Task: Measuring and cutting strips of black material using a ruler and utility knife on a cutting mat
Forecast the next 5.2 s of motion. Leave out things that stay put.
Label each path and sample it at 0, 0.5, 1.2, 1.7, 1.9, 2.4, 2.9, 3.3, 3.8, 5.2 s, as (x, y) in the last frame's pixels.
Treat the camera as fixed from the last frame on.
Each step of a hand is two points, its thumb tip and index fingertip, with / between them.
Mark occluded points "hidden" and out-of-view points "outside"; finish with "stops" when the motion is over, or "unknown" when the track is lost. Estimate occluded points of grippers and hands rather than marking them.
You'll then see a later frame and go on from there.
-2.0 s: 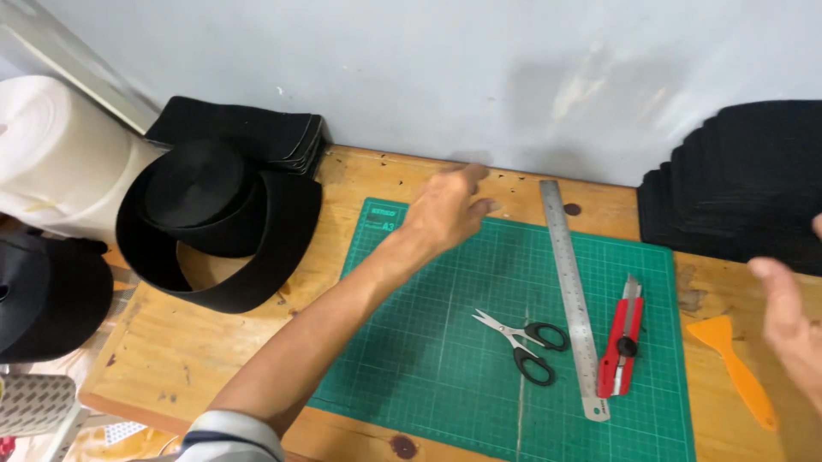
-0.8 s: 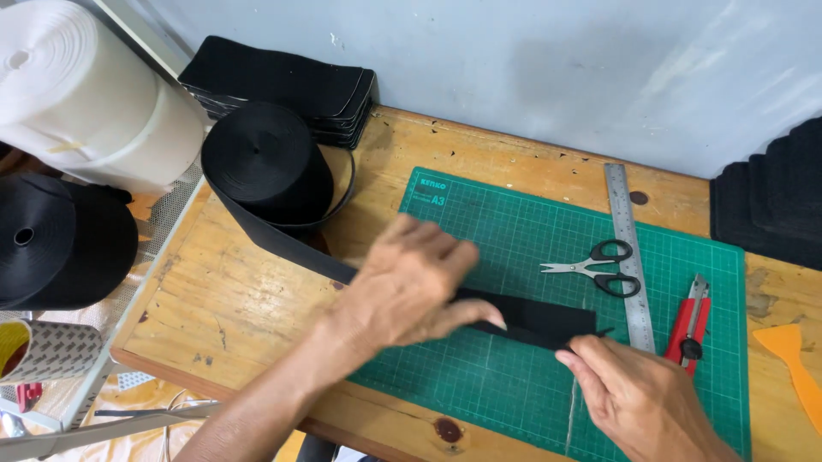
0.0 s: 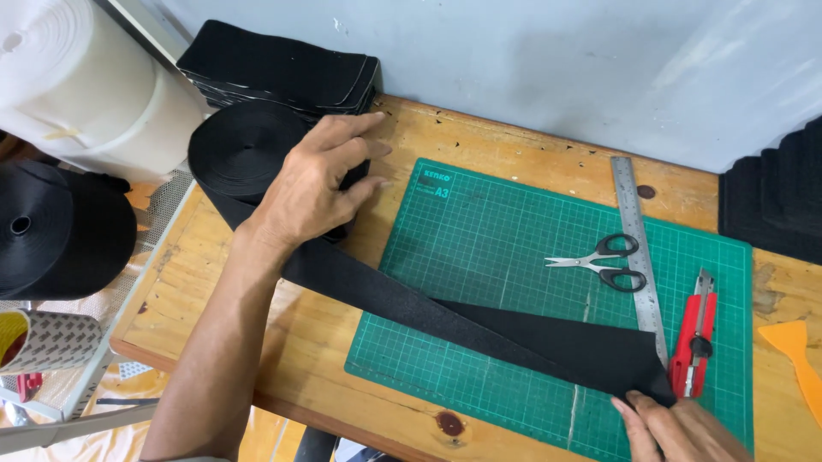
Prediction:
long black fabric strip: (430, 314) (438, 333) (439, 345) (443, 340) (449, 336) (451, 329) (455, 319) (473, 311) (486, 313) (475, 309)
roll of black material: (254, 157) (263, 164) (252, 174) stops
steel ruler: (640, 259) (640, 259) (640, 259) (640, 259) (640, 259) (640, 259) (640, 259) (662, 252) (670, 249) (675, 255)
red utility knife: (695, 338) (695, 338) (695, 338) (695, 338) (695, 338) (695, 338) (695, 338) (718, 323) (722, 324) (730, 322)
left hand: (384, 178)/(386, 150) (325, 229)/(299, 156) (383, 254)/(365, 205) (368, 327)/(392, 313) (386, 326)/(407, 285) (419, 370)/(419, 292) (437, 347)/(456, 289) (463, 340)/(475, 281) (480, 338)/(487, 280) (622, 401)/(618, 345)
right hand: (615, 414)/(630, 394) (619, 417)/(631, 405) (636, 412)/(650, 413) (656, 412)/(660, 419) (648, 405)/(668, 407) (658, 408)/(661, 394) (654, 397)/(650, 371) (679, 379)/(663, 346) (697, 372)/(688, 356) (677, 397)/(681, 368)

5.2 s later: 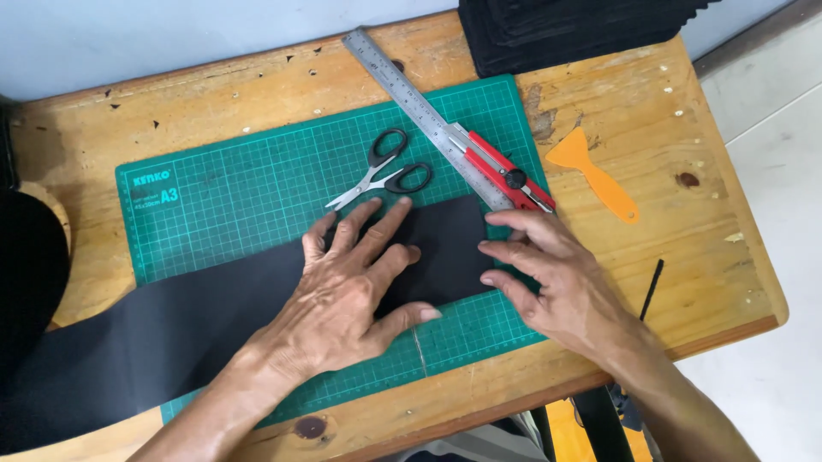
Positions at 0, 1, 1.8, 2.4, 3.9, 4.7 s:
long black fabric strip: (257, 308) (271, 299) (270, 299) (268, 300) stops
black-handled scissors: (378, 178) (391, 164) stops
left hand: (431, 315)/(413, 258) (458, 303)/(467, 230) (459, 310)/(466, 231) stops
right hand: (484, 275)/(477, 246) (500, 273)/(489, 259) (491, 284)/(486, 260) (493, 283)/(487, 260) (482, 280)/(470, 243) (481, 277)/(469, 240)

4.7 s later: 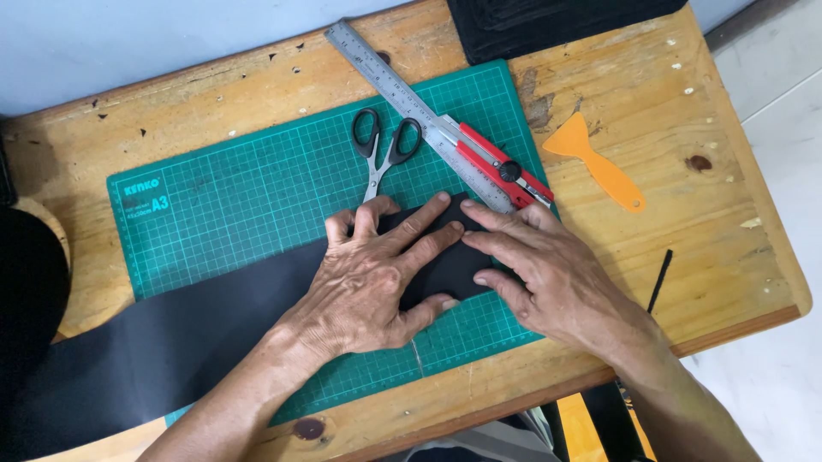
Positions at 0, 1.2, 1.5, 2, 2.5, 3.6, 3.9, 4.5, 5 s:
long black fabric strip: (250, 305) (245, 310) (210, 324) (210, 331) (200, 331) (246, 315) (245, 314) (258, 316) (258, 316)
left hand: (450, 308)/(457, 226) (427, 310)/(433, 233) (367, 319)/(368, 248) (285, 340)/(289, 268) (255, 348)/(257, 280) (260, 349)/(265, 286) (262, 353)/(266, 288) stops
right hand: (475, 275)/(461, 236) (466, 276)/(469, 244) (466, 278)/(463, 243) (470, 280)/(466, 240) (472, 275)/(467, 238) (489, 262)/(465, 246) (484, 280)/(465, 247) (498, 227)/(480, 219) (506, 236)/(482, 225)

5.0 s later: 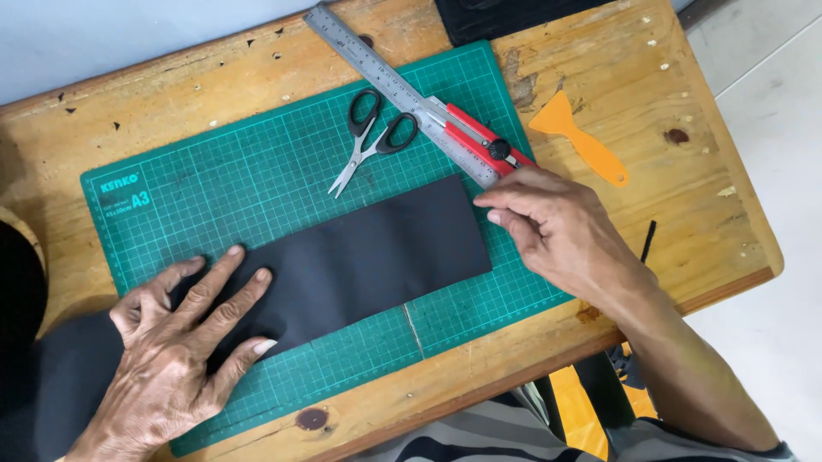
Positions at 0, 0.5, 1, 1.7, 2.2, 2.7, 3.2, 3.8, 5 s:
long black fabric strip: (254, 305) (256, 303) (266, 300) (280, 291) (297, 278) (299, 275) (302, 273) (310, 269) (322, 270)
steel ruler: (411, 103) (411, 97) (423, 100) (415, 94) (419, 92) (428, 99) stops
red utility knife: (482, 141) (493, 128) (493, 129) (493, 124) (501, 119) stops
left hand: (266, 346)/(263, 275) (267, 343)/(265, 276) (283, 340)/(280, 274) (479, 263)/(469, 198) (494, 258)/(497, 185) (501, 254)/(500, 183) (503, 256)/(500, 182) (507, 253)/(505, 177) (512, 252)/(504, 181)
right hand: (500, 210)/(476, 201) (478, 228)/(475, 198) (490, 228)/(480, 210) (509, 216)/(506, 165) (521, 196)/(515, 155) (518, 241)/(516, 203) (517, 239)/(520, 184) (525, 248)/(523, 202) (543, 230)/(528, 221)

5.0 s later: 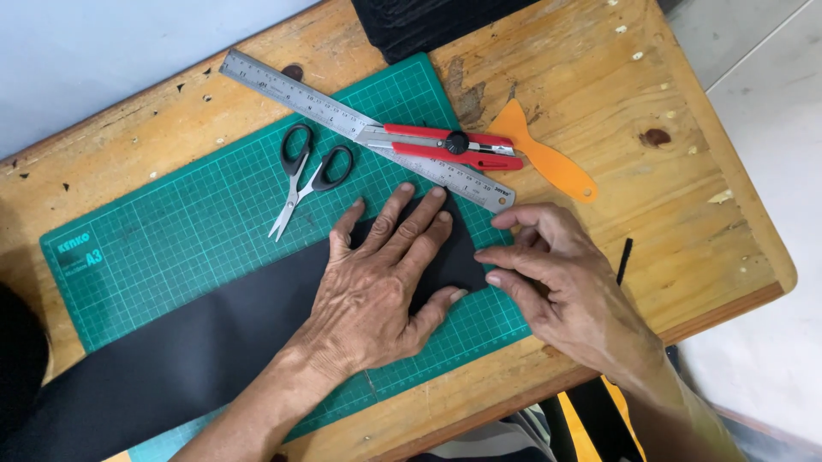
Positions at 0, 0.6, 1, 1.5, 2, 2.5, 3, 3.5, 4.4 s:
long black fabric strip: (244, 336) (244, 335) (240, 336) (237, 340) (232, 345) (224, 352) (226, 350) (212, 352) (203, 356)
left hand: (459, 294)/(447, 216) (464, 290)/(448, 214) (464, 292)/(449, 215) (461, 292)/(447, 215) (458, 295)/(441, 215) (458, 291)/(437, 215) (459, 290)/(438, 213) (367, 317)/(366, 258) (253, 381)/(246, 314)
right hand: (492, 269)/(475, 259) (489, 270)/(477, 256) (482, 278)/(476, 255) (481, 280)/(465, 228) (469, 267)/(455, 228) (475, 279)/(454, 236) (471, 278)/(451, 240) (469, 277)/(448, 242) (473, 274)/(456, 236)

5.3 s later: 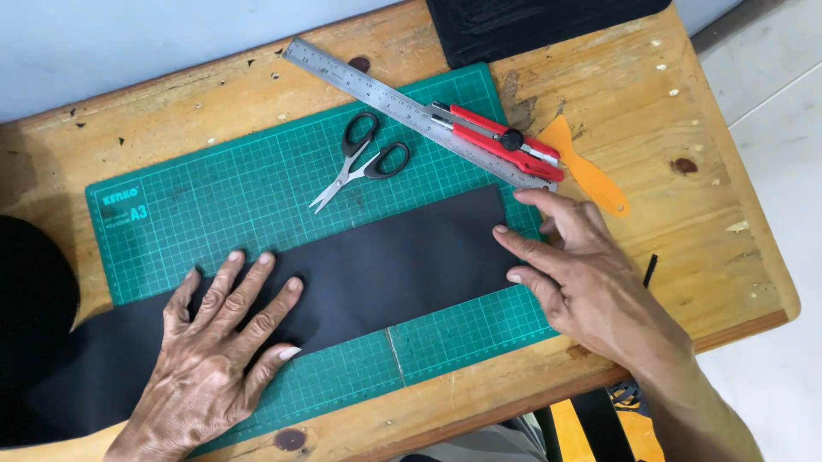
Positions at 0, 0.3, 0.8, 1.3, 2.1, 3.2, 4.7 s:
long black fabric strip: (276, 308) (278, 311) (274, 306) (241, 320) (230, 324) (255, 313) (255, 313)
steel ruler: (417, 118) (417, 118) (417, 118) (417, 118) (417, 118) (417, 118) (405, 107)
red utility knife: (498, 140) (498, 140) (498, 140) (498, 140) (498, 140) (472, 126) (511, 104)
left hand: (291, 349)/(295, 285) (289, 351)/(304, 292) (286, 349)/(291, 289) (257, 361)/(253, 297) (246, 360)/(249, 304) (259, 350)/(259, 301) (262, 349)/(260, 302)
right hand: (514, 271)/(492, 236) (532, 278)/(480, 241) (491, 287)/(481, 238) (495, 285)/(479, 243) (496, 287)/(482, 241) (481, 177)/(483, 174) (488, 161)/(495, 134)

